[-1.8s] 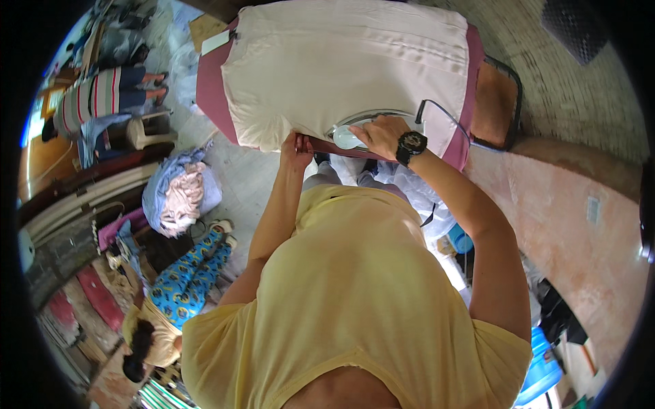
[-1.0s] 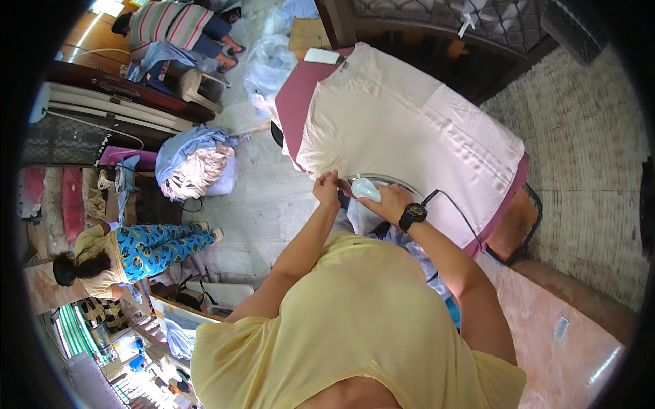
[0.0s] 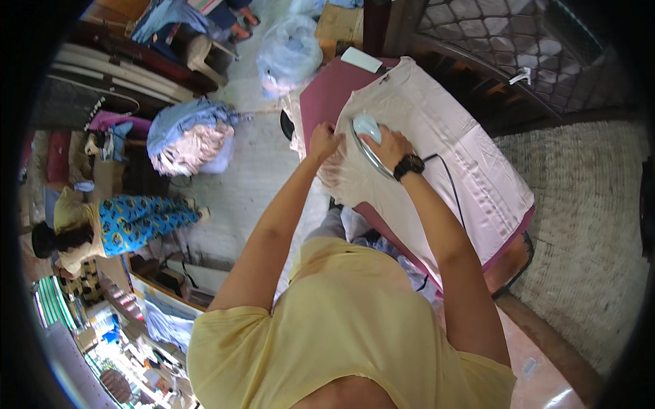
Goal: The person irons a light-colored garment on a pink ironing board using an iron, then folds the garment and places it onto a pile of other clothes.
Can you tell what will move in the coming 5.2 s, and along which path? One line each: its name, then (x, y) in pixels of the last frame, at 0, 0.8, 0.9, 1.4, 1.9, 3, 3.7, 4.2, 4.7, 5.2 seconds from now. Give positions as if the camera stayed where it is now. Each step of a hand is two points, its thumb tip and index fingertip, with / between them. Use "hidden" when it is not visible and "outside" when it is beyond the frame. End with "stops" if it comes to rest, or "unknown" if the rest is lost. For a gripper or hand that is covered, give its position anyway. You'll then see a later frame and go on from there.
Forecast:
white electric iron: (375, 145) (375, 141) (400, 174) (447, 211) (440, 185) (454, 268) (473, 270) (473, 265) (421, 155) (397, 137)
cream satin blouse with tag: (430, 164) (440, 166) (441, 164) (420, 170) (445, 191) (445, 191) (445, 191) (445, 191) (412, 193) (414, 184)
left hand: (339, 136)/(331, 130) (324, 122)/(322, 118) (346, 129)/(343, 120) (340, 106)/(329, 105) (411, 182)/(421, 169) (429, 236)/(443, 233) (428, 240)/(443, 232) (426, 223)/(439, 217) (360, 105)/(353, 90) (358, 99)/(364, 91)
right hand: (364, 137)/(379, 130) (355, 138)/(372, 135) (379, 175)/(393, 169) (437, 212)/(450, 209) (447, 181)/(445, 183) (468, 272)/(457, 277) (487, 263)/(482, 270) (475, 265)/(483, 265) (417, 148)/(428, 150) (389, 132)/(404, 130)

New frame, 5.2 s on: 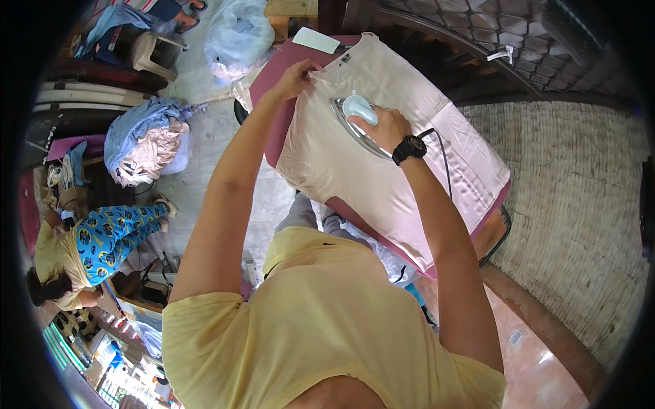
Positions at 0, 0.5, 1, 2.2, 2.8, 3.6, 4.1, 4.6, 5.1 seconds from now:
white electric iron: (362, 123) (351, 106) (345, 101) (295, 109) (361, 163) (398, 206) (401, 160) (445, 226) (446, 258)
cream satin blouse with tag: (384, 169) (383, 167) (385, 162) (392, 148) stops
left hand: (315, 81)/(322, 71) (311, 80)/(312, 75) (312, 76)/(306, 73) (283, 123)/(271, 124) (282, 119)/(273, 122) (352, 145)/(362, 126) (360, 137)/(363, 117) (375, 156)/(382, 138) (387, 169)/(397, 153)
right hand: (353, 119)/(370, 113) (344, 94)/(364, 101) (335, 92)/(355, 90) (287, 110)/(310, 98) (361, 169)/(377, 160) (386, 210)/(402, 210) (409, 147)/(398, 159) (447, 226)/(445, 228) (452, 255)/(448, 256)

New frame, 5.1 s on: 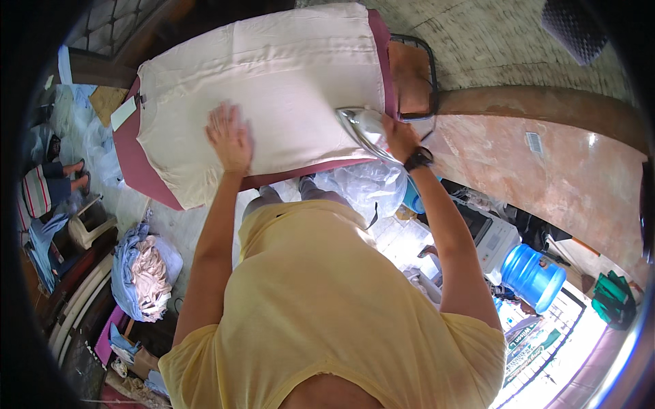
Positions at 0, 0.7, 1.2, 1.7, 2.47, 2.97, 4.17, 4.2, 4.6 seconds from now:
white electric iron: (368, 131) (384, 109) (422, 81) (416, 79) stops
cream satin blouse with tag: (266, 97) (266, 97) (266, 97) (254, 96) (260, 85) (268, 133) (271, 133) (271, 132) (261, 126)
left hand: (243, 123)/(236, 105) (328, 145)/(333, 124) (213, 156)/(197, 148) (167, 183)/(152, 186) (162, 180)/(164, 185) (201, 261)/(203, 263) (343, 40)/(344, 36) (343, 40)/(344, 37) (347, 44)/(355, 41)
right hand: (380, 121)/(385, 125) (381, 99)/(395, 100) (420, 56)/(435, 70) (412, 55)/(431, 63) (382, 124)/(385, 125) (389, 202)/(393, 203) (367, 132)/(374, 132) (365, 133)/(373, 132) (419, 69)/(425, 75)

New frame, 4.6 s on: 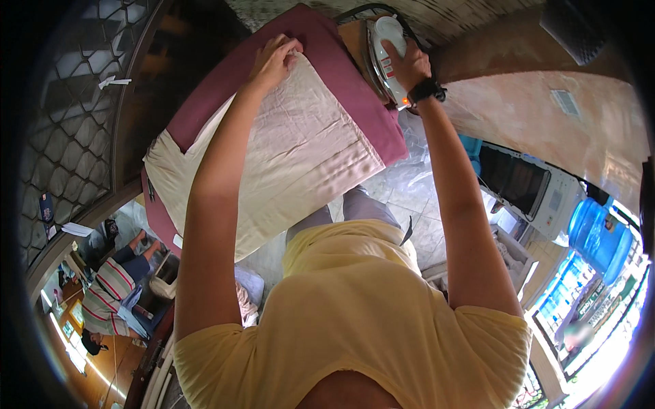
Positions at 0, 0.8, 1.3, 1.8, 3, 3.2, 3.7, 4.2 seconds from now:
white electric iron: (391, 59) (369, 165) (397, 152) (397, 162) (389, 176) (389, 176) (378, 158) (339, 112)
cream satin blouse with tag: (274, 158) (267, 160) (269, 176) (269, 178) (272, 175) (273, 174) (269, 170) (264, 168)
left hand: (294, 57)/(300, 50) (282, 59)/(293, 55) (319, 115)/(331, 109) (289, 139)/(295, 137) (299, 68)/(302, 64) (295, 59)/(297, 57) (297, 62)/(295, 60) (305, 62)/(300, 60)
right hand: (383, 44)/(399, 44) (355, 180)/(376, 177) (392, 161)/(410, 164) (393, 170)/(410, 164) (380, 191)/(397, 187) (380, 191)/(398, 187) (368, 173)/(389, 169) (327, 116)/(352, 115)

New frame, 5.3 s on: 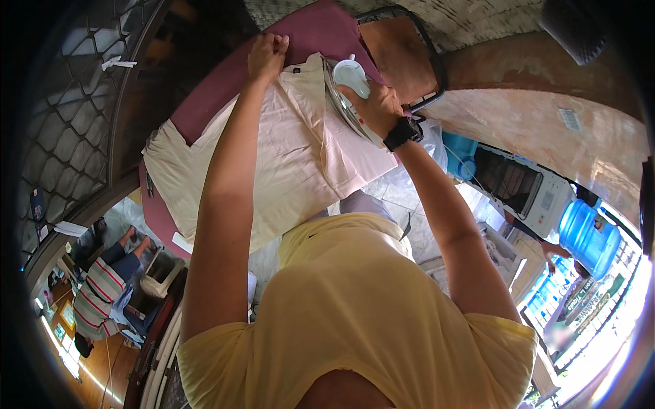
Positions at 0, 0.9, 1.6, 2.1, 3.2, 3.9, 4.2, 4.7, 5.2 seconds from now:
white electric iron: (352, 94) (357, 93) (369, 103) (440, 86) (361, 98) (395, 154) (376, 122) (422, 182) (427, 72)
left hand: (289, 37)/(280, 41) (288, 36)/(279, 39) (286, 36)/(278, 41) (324, 58)/(321, 46) (311, 51)/(307, 49) (309, 50)/(306, 47) (312, 50)/(306, 48) (310, 47)/(303, 43) (298, 71)/(319, 69)
right hand: (337, 90)/(358, 84) (340, 86)/(362, 86) (353, 102)/(376, 98) (416, 62)/(424, 63) (340, 97)/(364, 98) (386, 165)/(402, 156) (360, 126)/(382, 125) (411, 182)/(420, 172) (400, 36)/(411, 49)

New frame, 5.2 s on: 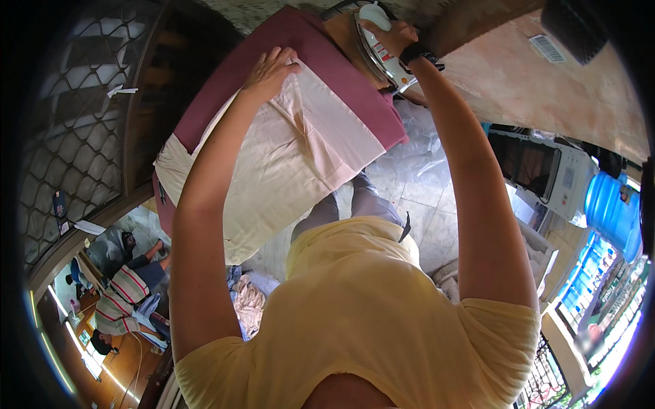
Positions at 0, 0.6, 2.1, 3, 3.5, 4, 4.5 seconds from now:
white electric iron: (383, 46) (382, 43) (382, 43) (377, 43) (317, 121) (271, 63) (239, 105)
cream satin blouse with tag: (276, 162) (266, 161) (276, 151) (277, 150) (270, 152) (263, 160) (263, 160)
left hand: (275, 75)/(295, 70) (276, 64)/(281, 58) (286, 47)/(283, 42) (291, 47)/(279, 43) (295, 47)/(286, 44) (264, 62)/(258, 56) (246, 78)/(247, 72)
right hand: (360, 22)/(381, 34) (364, 48)/(391, 30) (381, 158)/(385, 158) (362, 21)/(379, 28) (328, 138)/(353, 135) (278, 57)/(308, 48) (270, 102)/(284, 78)

